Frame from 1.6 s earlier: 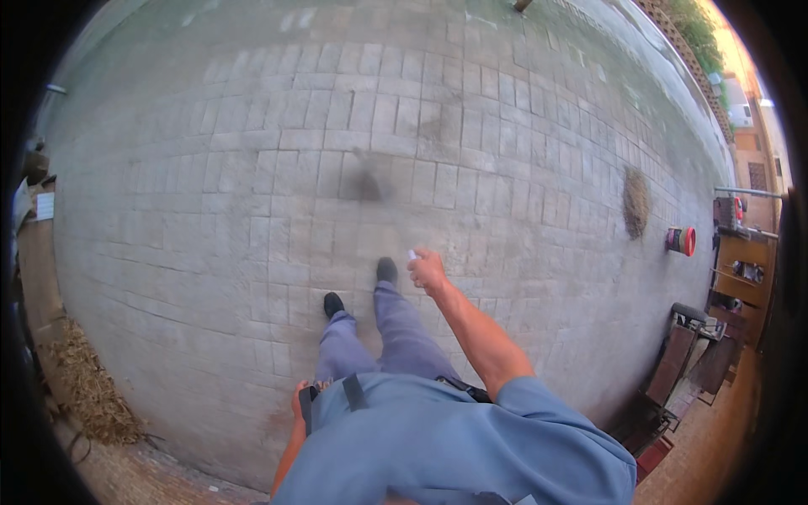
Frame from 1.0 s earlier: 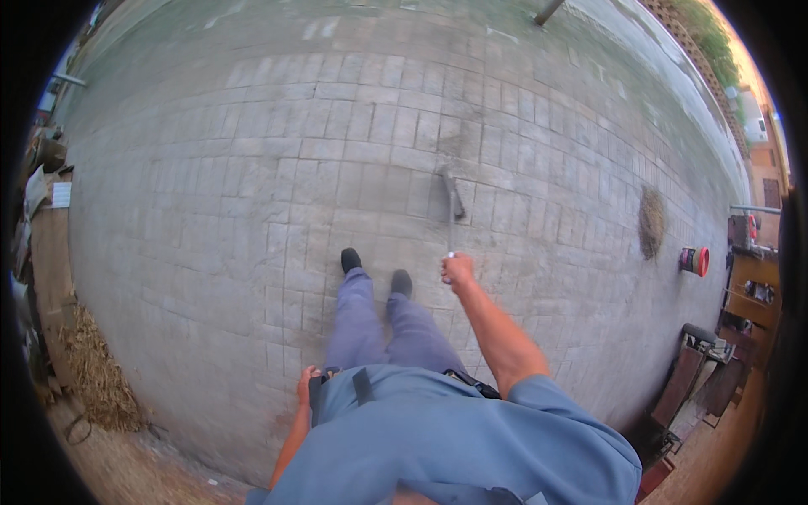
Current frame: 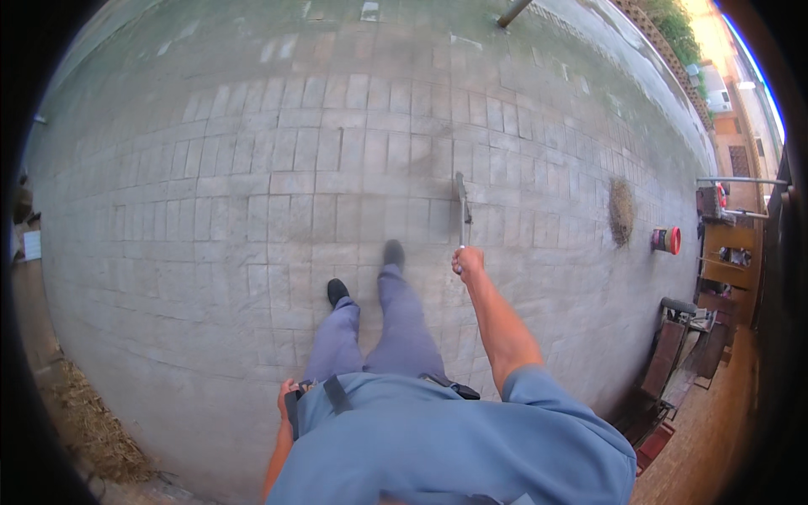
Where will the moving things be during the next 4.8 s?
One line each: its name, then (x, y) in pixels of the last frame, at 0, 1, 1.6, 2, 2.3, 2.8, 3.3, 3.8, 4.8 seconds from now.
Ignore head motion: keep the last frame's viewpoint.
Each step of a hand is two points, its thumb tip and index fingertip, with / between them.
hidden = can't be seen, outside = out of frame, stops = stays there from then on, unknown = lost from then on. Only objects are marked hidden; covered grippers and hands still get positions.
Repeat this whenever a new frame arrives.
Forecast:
long-handled broom: (462, 212) (442, 179) (406, 179) (353, 177) (460, 162) (440, 152) (477, 144) (412, 104) (439, 96)
left hand: (300, 385)/(295, 379) (320, 375)/(316, 370) (323, 377)/(320, 372) (318, 373)/(315, 368) (319, 358)/(315, 353) (317, 338)/(307, 333) (308, 314)/(303, 308) (291, 271)/(286, 265) (300, 271)/(293, 268)
right hand: (455, 252)/(455, 252) (440, 230)/(438, 228) (410, 240)/(410, 231) (394, 247)/(391, 238) (459, 224)/(459, 215) (462, 216)/(458, 208) (471, 184)/(473, 181) (436, 162)/(438, 155) (434, 142)/(435, 137)

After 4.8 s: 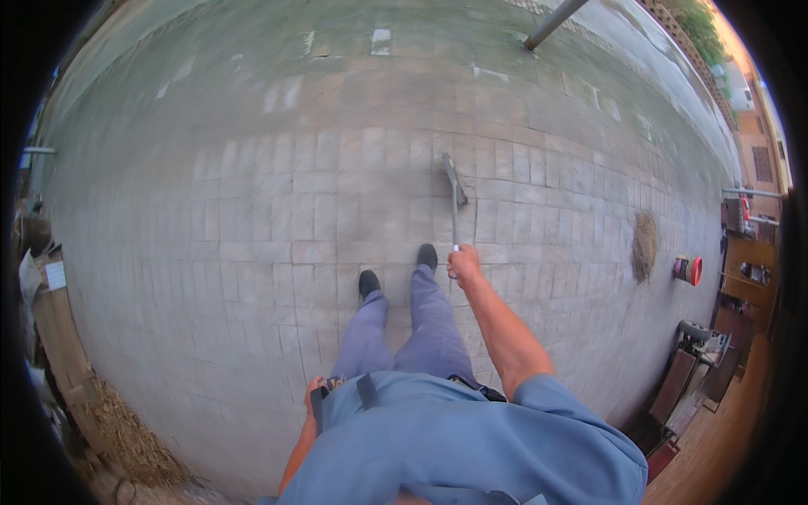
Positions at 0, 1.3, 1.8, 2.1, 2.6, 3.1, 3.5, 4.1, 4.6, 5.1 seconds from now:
long-handled broom: (454, 198) (440, 185) (395, 166) (415, 147) (396, 160) (491, 134) (431, 129) (502, 123) (411, 93) (359, 84)
left hand: (328, 383)/(322, 376) (324, 366)/(321, 362) (341, 370)/(336, 366) (344, 363)/(336, 359) (344, 361)/(338, 359) (346, 329)/(339, 328) (348, 315)/(339, 315) (342, 288)/(334, 287) (319, 259)/(312, 259) (313, 247)/(308, 251)
right hand: (448, 259)/(450, 245) (452, 241)/(451, 237) (418, 227)/(417, 225) (444, 215)/(443, 210) (417, 221)/(416, 220) (484, 185)/(485, 179) (448, 190)/(446, 179) (486, 163)/(488, 157) (431, 137)/(434, 131) (378, 129)/(379, 125)

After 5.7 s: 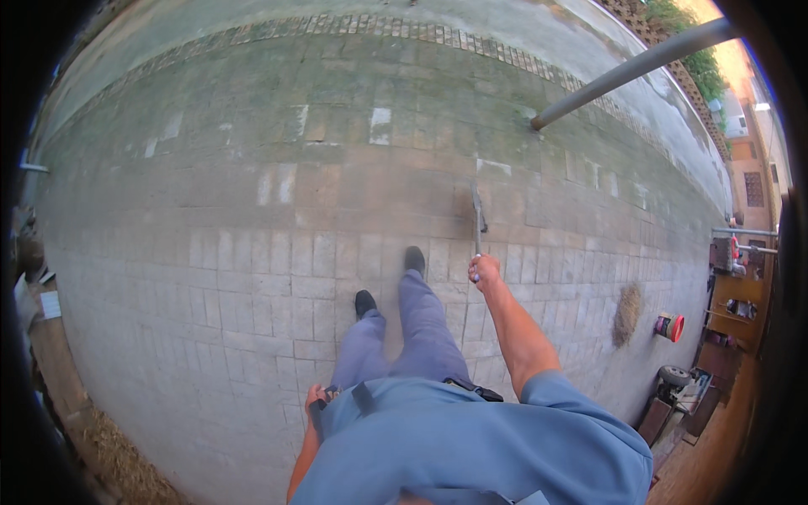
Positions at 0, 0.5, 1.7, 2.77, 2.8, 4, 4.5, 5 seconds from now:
long-handled broom: (477, 222) (364, 202) (505, 172) (486, 148) (476, 145) (422, 88) (499, 103) (497, 82)
left hand: (323, 387)/(320, 382) (330, 382)/(328, 379) (344, 347)/(336, 347) (338, 291)/(331, 290) (335, 289)/(329, 290) (318, 249)/(320, 253) (344, 248)/(341, 252) (357, 198)/(348, 202)
right hand: (469, 261)/(471, 257) (408, 266)/(407, 250) (498, 217)/(498, 209) (475, 186)/(478, 181) (466, 186)/(469, 180) (464, 138)/(465, 136) (492, 131)/(494, 129) (504, 118)/(505, 117)

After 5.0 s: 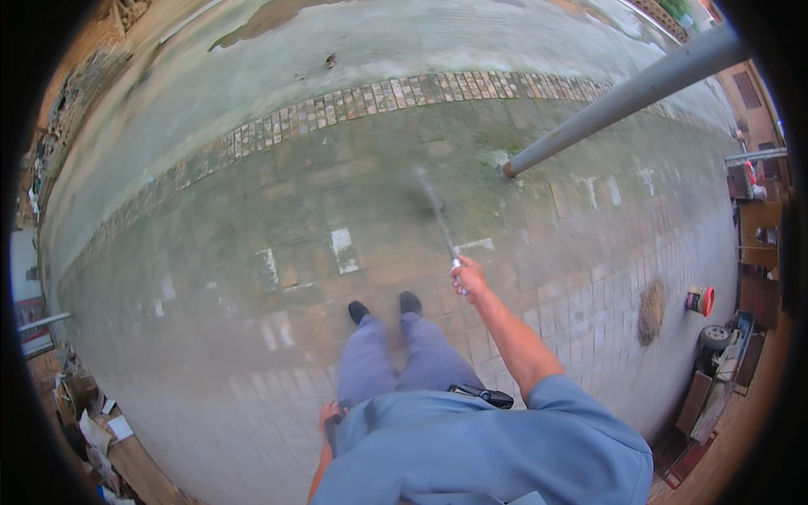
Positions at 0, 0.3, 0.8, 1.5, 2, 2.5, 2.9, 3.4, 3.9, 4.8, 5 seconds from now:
long-handled broom: (438, 213) (429, 210) (355, 200) (335, 178) (376, 163) (388, 126) (387, 130) (405, 102) (382, 112) (291, 103) (326, 81)
left hand: (338, 403)/(333, 399) (332, 387)/(332, 384) (312, 376)/(310, 373) (304, 364)/(304, 363) (315, 352)/(319, 353) (319, 344)/(319, 350) (320, 333)/(321, 340) (307, 305)/(308, 313) (301, 290)/(301, 295) (259, 250)/(260, 255) (260, 253)/(261, 259)
right hand: (453, 274)/(457, 257) (426, 263)/(427, 254) (390, 263)/(397, 246) (370, 236)/(380, 221) (371, 216)/(373, 208) (407, 179)/(414, 166) (393, 181)/(397, 172) (422, 150)/(427, 141) (387, 157)/(395, 150) (317, 131)/(328, 128) (335, 113)/(347, 108)

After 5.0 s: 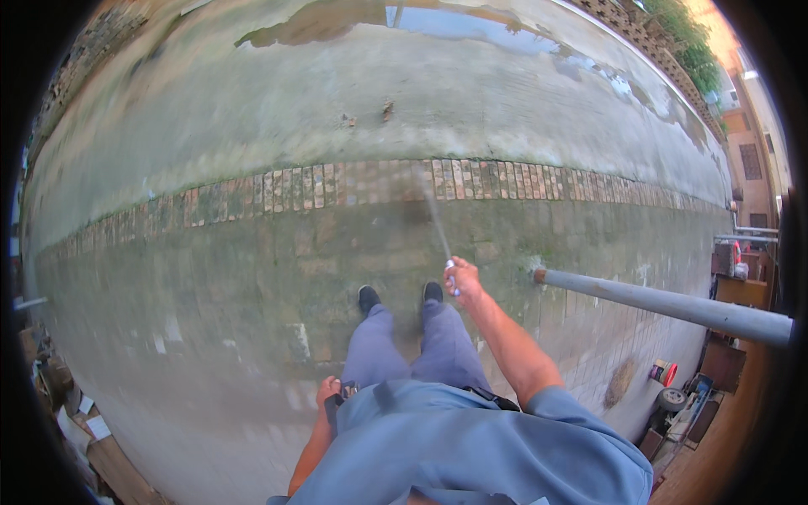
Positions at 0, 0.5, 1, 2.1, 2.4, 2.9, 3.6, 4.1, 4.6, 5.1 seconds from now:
long-handled broom: (434, 215) (358, 221) (346, 212) (496, 120) (480, 115) (427, 90) (382, 86) (350, 85) (335, 72) (402, 72)
left hand: (337, 380)/(332, 377) (344, 388)/(340, 386) (345, 394)/(341, 392) (341, 315)/(335, 316) (342, 302)/(338, 305) (313, 263)/(311, 267) (303, 250)/(302, 254) (302, 247)/(302, 252) (294, 171)/(294, 172) outside
right hand: (447, 272)/(452, 256) (393, 277)/(394, 261) (371, 264)/(372, 249) (499, 144)/(501, 143) (488, 140)/(490, 139) (422, 119)/(425, 116) (389, 114)/(392, 112) (360, 114)/(368, 113) (365, 99)/(370, 98) (409, 93)/(409, 92)

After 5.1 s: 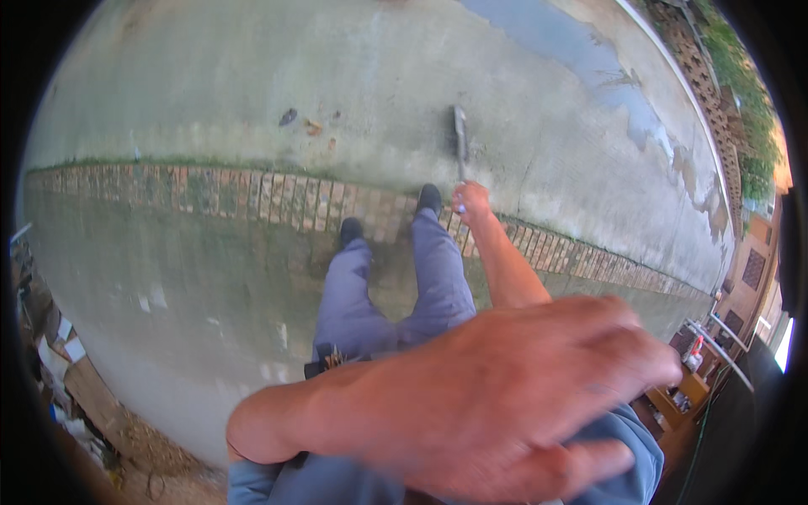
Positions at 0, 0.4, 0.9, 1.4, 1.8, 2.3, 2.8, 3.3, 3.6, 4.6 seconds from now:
long-handled broom: (461, 148) (485, 130) (463, 116) (481, 105) (385, 77) (489, 75) (504, 36) (434, 10) (486, 3) outside
left hand: (599, 450)/(641, 362) (731, 405)/(741, 323) (779, 257)/(736, 163) (310, 283)/(305, 274) (315, 305)/(313, 296) (330, 268)/(325, 260) (353, 223)/(348, 216) (338, 178)/(337, 179) (327, 146)/(323, 145) (372, 92)/(361, 92)
right hand: (458, 189)/(458, 182) (504, 192)/(507, 178) (468, 178)/(466, 166) (477, 160)/(479, 151) (413, 138)/(412, 128) (472, 104)/(471, 99) (513, 81)/(510, 73) (467, 56)/(464, 54) (491, 31)/(490, 27) (503, 4)/(501, 3)

